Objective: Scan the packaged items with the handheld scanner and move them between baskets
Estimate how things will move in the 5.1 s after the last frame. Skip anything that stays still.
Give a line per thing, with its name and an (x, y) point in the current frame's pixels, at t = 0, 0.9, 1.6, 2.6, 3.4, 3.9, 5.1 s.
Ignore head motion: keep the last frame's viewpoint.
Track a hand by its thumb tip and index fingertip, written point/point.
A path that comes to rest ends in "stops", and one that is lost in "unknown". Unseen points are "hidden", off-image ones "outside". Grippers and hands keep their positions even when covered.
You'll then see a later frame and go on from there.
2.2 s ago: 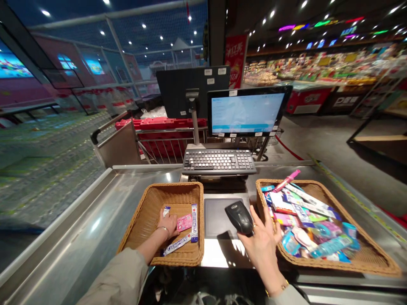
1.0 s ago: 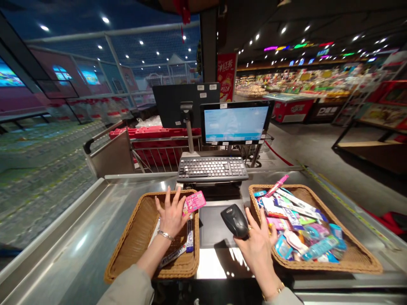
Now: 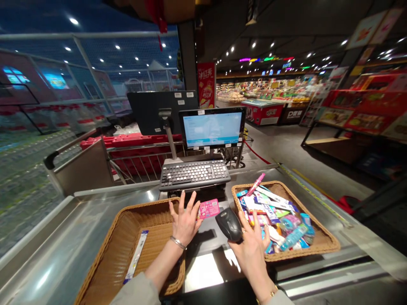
black handheld barcode scanner: (229, 225) (245, 226) (263, 229) (302, 234) (254, 219) (218, 225) (208, 234)
flat pink packet: (209, 208) (223, 205) (237, 204) (271, 201) (275, 207) stops
white and blue candy stick pack: (136, 256) (136, 256) (136, 256) (136, 256) (136, 256) (136, 256) (141, 245)
left hand: (202, 217)/(201, 202) (218, 214)/(217, 199) (235, 212)/(234, 197) (272, 208)/(270, 192) (226, 205)/(221, 189) (166, 222)/(164, 211) (145, 255)/(139, 252)
right hand: (235, 236)/(232, 228) (250, 236)/(249, 231) (264, 238)/(266, 230) (305, 246)/(305, 245) (256, 228)/(256, 223) (223, 236)/(223, 236) (211, 243)/(213, 245)

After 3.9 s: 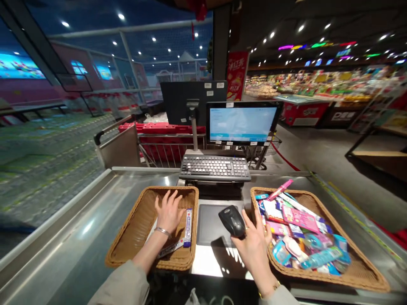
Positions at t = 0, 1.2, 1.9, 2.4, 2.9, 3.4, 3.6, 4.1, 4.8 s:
black handheld barcode scanner: (232, 221) (220, 227) (222, 227) (218, 225) (214, 225) (212, 225) (213, 225) (219, 223) (223, 222)
white and blue candy stick pack: (152, 230) (158, 221) (167, 215) (176, 208) (184, 205) (192, 203) (196, 203) (204, 201) (208, 200)
left hand: (182, 207)/(182, 197) (161, 230)/(156, 226) (161, 221)/(161, 218) (167, 215)/(171, 211) (175, 213)/(177, 207) (184, 211)/(185, 205) (188, 211)/(189, 204) (195, 208)/(196, 202) (200, 206)/(201, 201)
right hand: (237, 234)/(236, 234) (223, 237)/(224, 239) (225, 237)/(225, 237) (222, 235)/(222, 234) (219, 236)/(219, 237) (217, 235)/(218, 237) (219, 234)/(218, 235) (224, 235)/(222, 232) (227, 234)/(225, 229)

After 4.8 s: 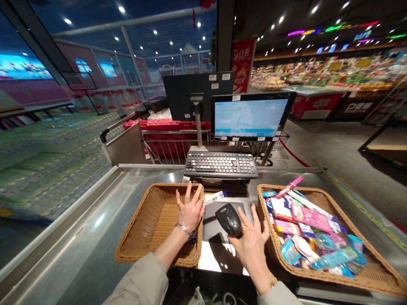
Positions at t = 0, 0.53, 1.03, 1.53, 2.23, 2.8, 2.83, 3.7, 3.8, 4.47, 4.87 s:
black handheld barcode scanner: (229, 220) (231, 221) (237, 221) (254, 221) (283, 222) (314, 229) (316, 230) (352, 246) (353, 246) (304, 227) (280, 217)
white and blue candy stick pack: (214, 197) (216, 197) (220, 196) (233, 192) (251, 193) (266, 197) (267, 197) (297, 211) (303, 219) (301, 223) (300, 225)
left hand: (205, 204)/(206, 198) (208, 204)/(208, 198) (210, 203)/(211, 197) (223, 200)/(223, 194) (245, 202)/(244, 195) (263, 208)/(260, 204) (264, 209)/(261, 204) (299, 218)/(291, 209) (300, 217)/(293, 206) (263, 210)/(256, 194) (224, 205)/(219, 193)
right hand: (234, 233)/(232, 228) (237, 235)/(234, 229) (243, 234)/(241, 229) (258, 231)/(257, 227) (283, 230)/(285, 228) (310, 235)/(318, 232) (311, 235)/(320, 232) (344, 250)/(354, 250) (344, 250)/(354, 250) unknown

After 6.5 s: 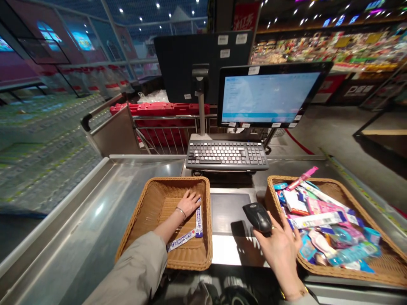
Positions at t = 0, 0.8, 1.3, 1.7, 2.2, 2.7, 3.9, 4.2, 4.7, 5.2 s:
black handheld barcode scanner: (258, 219) (251, 215) (254, 216) (257, 216) (256, 215) (252, 214) (256, 217) (258, 217) (262, 219) (267, 221)
white and blue candy stick pack: (198, 219) (187, 216) (188, 215) (188, 213) (189, 214) (188, 203) (223, 190) (235, 188) (241, 187) (246, 187)
left hand: (197, 205)/(200, 204) (176, 214)/(174, 209) (182, 219)/(182, 208) (180, 217)/(181, 211) (179, 214)/(181, 212) (178, 207)/(181, 202) (211, 198)/(212, 191) (224, 196)/(225, 189) (230, 195)/(231, 189) (234, 195)/(236, 189)
right hand: (258, 226)/(262, 224) (252, 223)/(255, 220) (255, 225)/(258, 221) (258, 224)/(260, 218) (258, 223)/(259, 219) (254, 224)/(256, 220) (260, 230)/(260, 225) (262, 231)/(262, 225) (267, 233)/(265, 222) (273, 236)/(271, 228)

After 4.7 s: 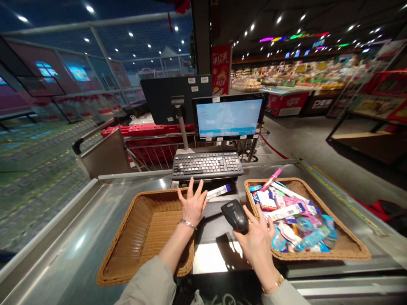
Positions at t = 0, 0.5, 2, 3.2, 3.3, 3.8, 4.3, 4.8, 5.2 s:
black handheld barcode scanner: (235, 216) (239, 217) (286, 223) (278, 215) (269, 213) (233, 218) (222, 222) stops
white and blue candy stick pack: (218, 191) (222, 191) (254, 186) (267, 190) stops
white and blue candy stick pack: (167, 251) (167, 251) (167, 251) (167, 251) (167, 251) (167, 251) (177, 246) (177, 225) (169, 227)
left hand: (208, 198)/(209, 193) (211, 198)/(213, 193) (246, 193)/(246, 190) (226, 200)/(224, 189) (214, 201)/(213, 191) (173, 227)/(173, 220) (184, 250)/(183, 238) (182, 230)/(181, 227) (169, 214)/(169, 214)
right hand: (238, 228)/(237, 219) (243, 229)/(242, 223) (286, 231)/(289, 226) (277, 223)/(281, 218) (269, 222)/(272, 218) (233, 227)/(237, 222) (222, 231)/(226, 229) stops

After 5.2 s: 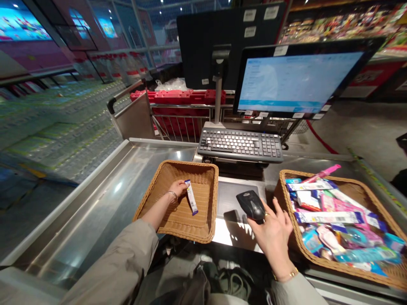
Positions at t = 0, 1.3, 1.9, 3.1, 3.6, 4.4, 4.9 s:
black handheld barcode scanner: (251, 206) (258, 210) (254, 204) (262, 205) (262, 206) (272, 209) (296, 214)
white and blue candy stick pack: (191, 197) (197, 194) (198, 181) (255, 180) (261, 182) (271, 183) (290, 184)
left hand: (191, 184)/(190, 184) (192, 194)/(193, 192) (191, 184)/(191, 183) (232, 182)/(232, 181) (236, 182)/(236, 182) (243, 182)/(242, 182) (256, 182)/(255, 180)
right hand: (251, 215)/(254, 216) (258, 217)/(261, 217) (254, 213)/(258, 212) (266, 218)/(266, 212) (267, 220)/(266, 212) (277, 223)/(276, 214) (297, 226)/(299, 216)

